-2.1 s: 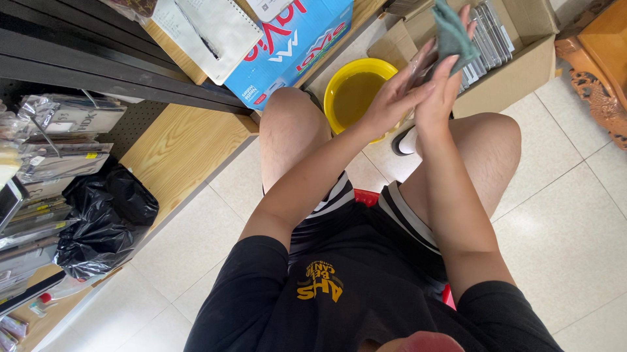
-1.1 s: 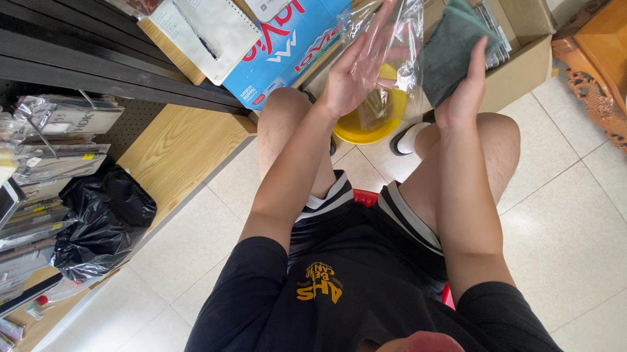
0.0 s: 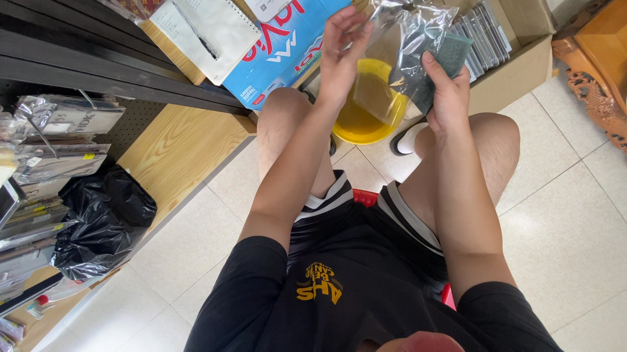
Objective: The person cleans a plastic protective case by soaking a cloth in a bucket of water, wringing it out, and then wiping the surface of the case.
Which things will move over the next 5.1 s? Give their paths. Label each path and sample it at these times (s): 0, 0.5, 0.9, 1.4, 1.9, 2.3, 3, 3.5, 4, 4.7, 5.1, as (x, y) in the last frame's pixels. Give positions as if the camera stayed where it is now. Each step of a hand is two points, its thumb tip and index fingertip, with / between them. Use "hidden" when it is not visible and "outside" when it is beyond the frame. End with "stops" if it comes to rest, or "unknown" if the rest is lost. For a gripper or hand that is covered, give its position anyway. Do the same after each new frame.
green cloth: (434, 64) (437, 60) (423, 70) (412, 70) (415, 49) (388, 64) (396, 90) (428, 51) (391, 69) (445, 62) (414, 57)
clear plastic sleeve: (404, 54) (411, 54) (399, 58) (379, 70) (395, 79) (386, 69) (349, 55) (395, 80) (373, 74) (383, 71) (393, 93)
left hand: (367, 32)/(354, 11) (392, 49)/(395, 18) (418, 70)/(420, 24) (363, 34)/outside (379, 41)/(400, 10) (358, 39)/(388, 22) (311, 24)/outside (399, 73)/(419, 43) (368, 54)/(386, 17) (373, 46)/(396, 21) (408, 72)/(430, 60)
right hand: (424, 56)/(429, 51) (428, 53)/(432, 46) (408, 66)/(411, 65) (430, 61)/(417, 53) (409, 73)/(427, 27) (387, 89)/(384, 45) (428, 87)/(402, 66) (426, 67)/(442, 30) (392, 88)/(385, 56) (455, 70)/(453, 65) (416, 77)/(431, 37)

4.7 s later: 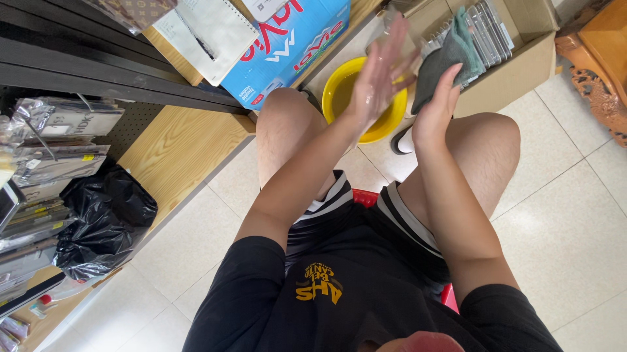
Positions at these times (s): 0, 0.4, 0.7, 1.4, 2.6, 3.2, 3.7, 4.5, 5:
green cloth: (448, 61) (415, 56) (381, 78) (449, 58) (351, 97) (430, 65) (426, 65) (472, 43) (393, 63)
clear plastic sleeve: (384, 70) (394, 93) (390, 74) (367, 64) (357, 54) (413, 65) (411, 70) (399, 77) (389, 78)
left hand: (374, 45)/(398, 19) (409, 71)/(432, 59) (374, 57)/(406, 33) (337, 31)/(376, 4) (327, 31)/(348, 10) (412, 77)/(394, 7) (387, 56)/(408, 32) (408, 58)/(424, 27) (370, 43)/(410, 27)
right hand: (457, 69)/(455, 63) (418, 76)/(433, 35) (383, 101)/(369, 65) (468, 66)/(460, 50) (353, 115)/(346, 86) (432, 58)/(435, 48) (434, 56)/(431, 45) (461, 55)/(470, 34) (385, 80)/(377, 42)

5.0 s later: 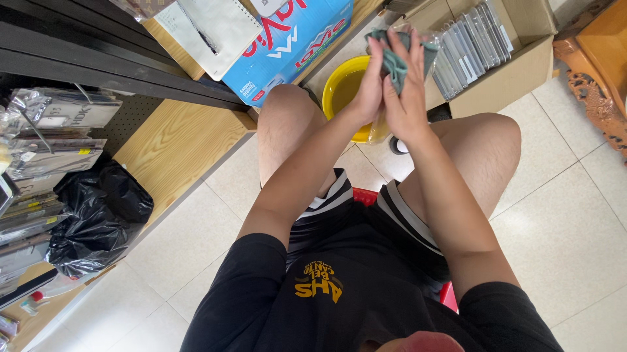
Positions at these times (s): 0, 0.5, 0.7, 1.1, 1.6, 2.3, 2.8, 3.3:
green cloth: (397, 61) (373, 77) (376, 86) (459, 57) (421, 46) (435, 33) (475, 43) (393, 53)
clear plastic sleeve: (392, 76) (382, 48) (375, 49) (374, 57) (399, 78) (405, 69) (401, 61) (375, 44)
left hand: (374, 40)/(414, 26) (328, 31)/(380, 9) (332, 20)/outside (371, 38)/(385, 6) (403, 79)/(406, 87) (414, 68)/(430, 48) (394, 46)/(405, 11) (359, 25)/outside
right hand: (389, 77)/(381, 39) (375, 95)/(365, 72) (387, 94)/(369, 76) (490, 52)/(469, 34) (419, 64)/(437, 17) (429, 49)/(441, 13) (476, 49)/(476, 45) (388, 75)/(396, 35)

